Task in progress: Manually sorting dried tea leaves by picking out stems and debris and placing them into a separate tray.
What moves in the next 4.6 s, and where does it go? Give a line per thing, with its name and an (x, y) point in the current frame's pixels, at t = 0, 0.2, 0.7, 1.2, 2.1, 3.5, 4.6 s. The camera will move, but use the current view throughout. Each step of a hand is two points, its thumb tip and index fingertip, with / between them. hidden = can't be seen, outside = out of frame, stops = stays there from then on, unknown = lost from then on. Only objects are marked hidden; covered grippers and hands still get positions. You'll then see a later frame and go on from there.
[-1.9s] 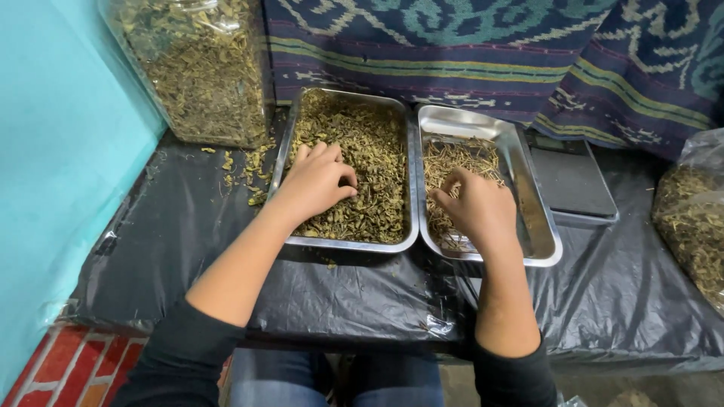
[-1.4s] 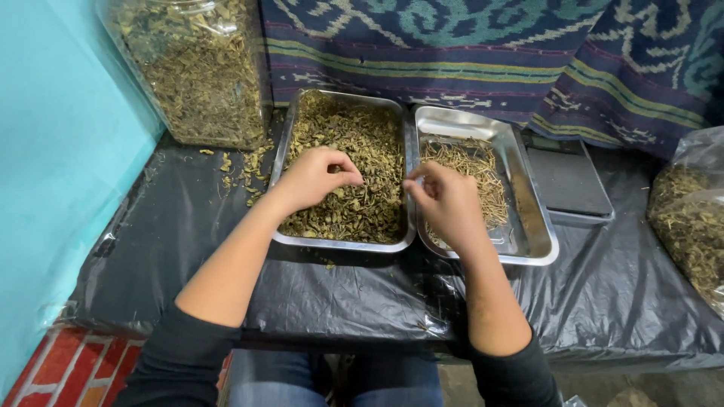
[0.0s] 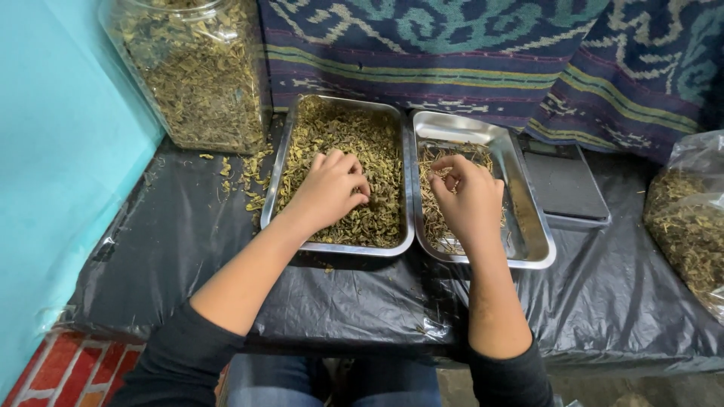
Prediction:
left hand: (365, 198)/(362, 198) (366, 181)/(367, 181) (362, 184)/(368, 186) (367, 189)/(367, 191) (368, 201)/(370, 193) (300, 168)/(309, 164) (351, 208)/(343, 206)
right hand: (432, 181)/(434, 172) (422, 182)/(421, 173) (418, 184)/(422, 181) (431, 180)/(439, 162) (452, 183)/(454, 172) (440, 181)/(443, 164) (433, 179)/(433, 166)

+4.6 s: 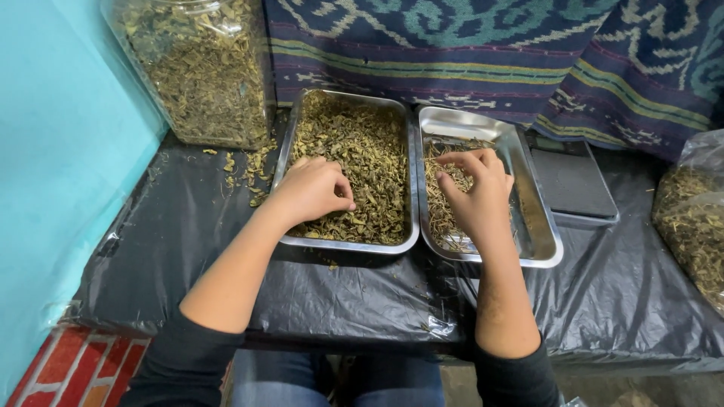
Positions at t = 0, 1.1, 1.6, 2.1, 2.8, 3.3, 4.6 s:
left hand: (355, 206)/(347, 204) (350, 167)/(355, 169) (346, 183)/(348, 180) (323, 152)/(340, 149) (354, 167)/(354, 170) (328, 181)/(331, 183) (337, 171)/(343, 169)
right hand: (438, 177)/(438, 163) (485, 185)/(489, 184) (489, 188)/(496, 146) (479, 182)/(484, 149) (466, 179)/(476, 149) (458, 181)/(467, 150) (447, 178)/(459, 176)

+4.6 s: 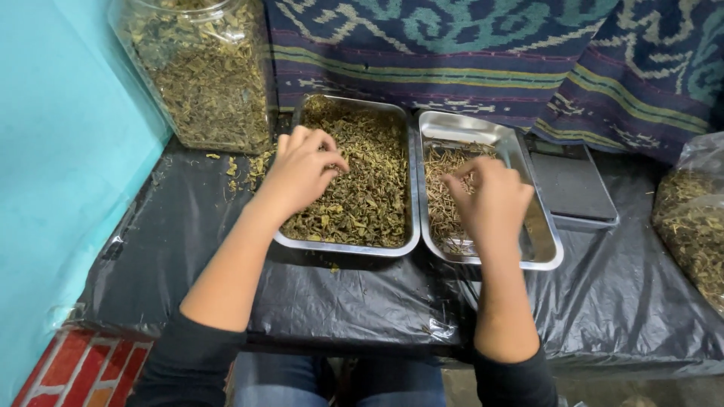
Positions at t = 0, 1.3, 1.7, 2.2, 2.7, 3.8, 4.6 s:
left hand: (337, 174)/(343, 171) (332, 170)/(330, 167) (329, 166)/(337, 149) (373, 195)/(367, 175) (304, 153)/(310, 147) (381, 191)/(380, 184) (383, 189)/(374, 190)
right hand: (446, 180)/(458, 178) (440, 185)/(453, 163) (440, 185)/(452, 162) (382, 206)/(380, 190) (460, 178)/(471, 183) (400, 198)/(404, 198) (403, 194)/(404, 182)

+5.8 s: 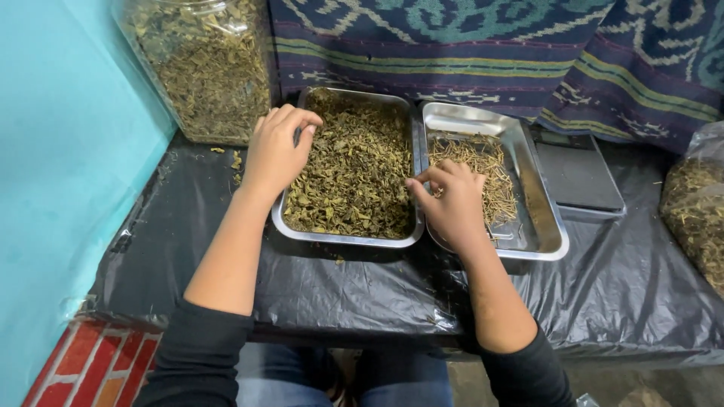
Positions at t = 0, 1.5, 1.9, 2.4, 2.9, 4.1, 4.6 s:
left hand: (312, 127)/(318, 125) (338, 171)/(338, 172) (371, 197)/(371, 196) (323, 196)/(318, 196) (379, 185)/(382, 179) (333, 172)/(343, 158) (311, 187)/(320, 177)
right hand: (410, 185)/(418, 189) (401, 193)/(402, 194) (379, 205)/(377, 193) (465, 161)/(480, 156) (381, 201)/(387, 190) (403, 195)/(403, 191) (403, 193)/(404, 190)

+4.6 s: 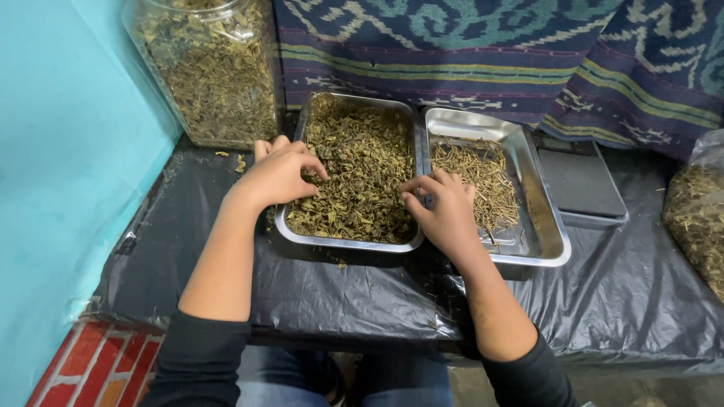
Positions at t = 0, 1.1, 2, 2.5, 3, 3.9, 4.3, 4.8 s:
handful of dried tea leaves: hidden hidden hidden hidden hidden (377, 166) (367, 135) (348, 172)
left hand: (313, 192)/(322, 182) (318, 165)/(323, 157) (315, 184)/(314, 180) (322, 151)/(334, 146) (310, 148)/(316, 138) (377, 197)/(385, 155) (372, 158)/(380, 136) (362, 160)/(370, 149)

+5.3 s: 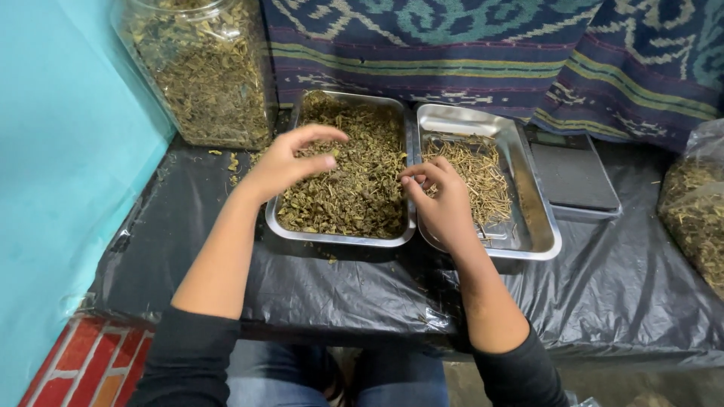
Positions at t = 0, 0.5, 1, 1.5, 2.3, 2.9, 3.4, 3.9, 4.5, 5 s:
small tea stem: hidden hidden hidden hidden hidden hidden (385, 184) (374, 184) (376, 189) (405, 171)
left hand: (340, 159)/(346, 134) (323, 191)/(334, 184) (333, 185)/(333, 184) (337, 184)/(345, 182) (345, 185)/(339, 185) (343, 191)/(337, 189) (344, 189)/(340, 186) (371, 186)/(365, 182) (378, 190)/(369, 185) (372, 179)/(368, 182)
right hand: (404, 182)/(402, 176) (403, 182)/(402, 177) (400, 182)/(397, 178) (403, 176)/(409, 181) (408, 180)/(409, 173) (381, 201)/(384, 194) (387, 183)/(389, 184) (379, 185)/(378, 186) (377, 194)/(378, 188) (403, 172)/(400, 169)

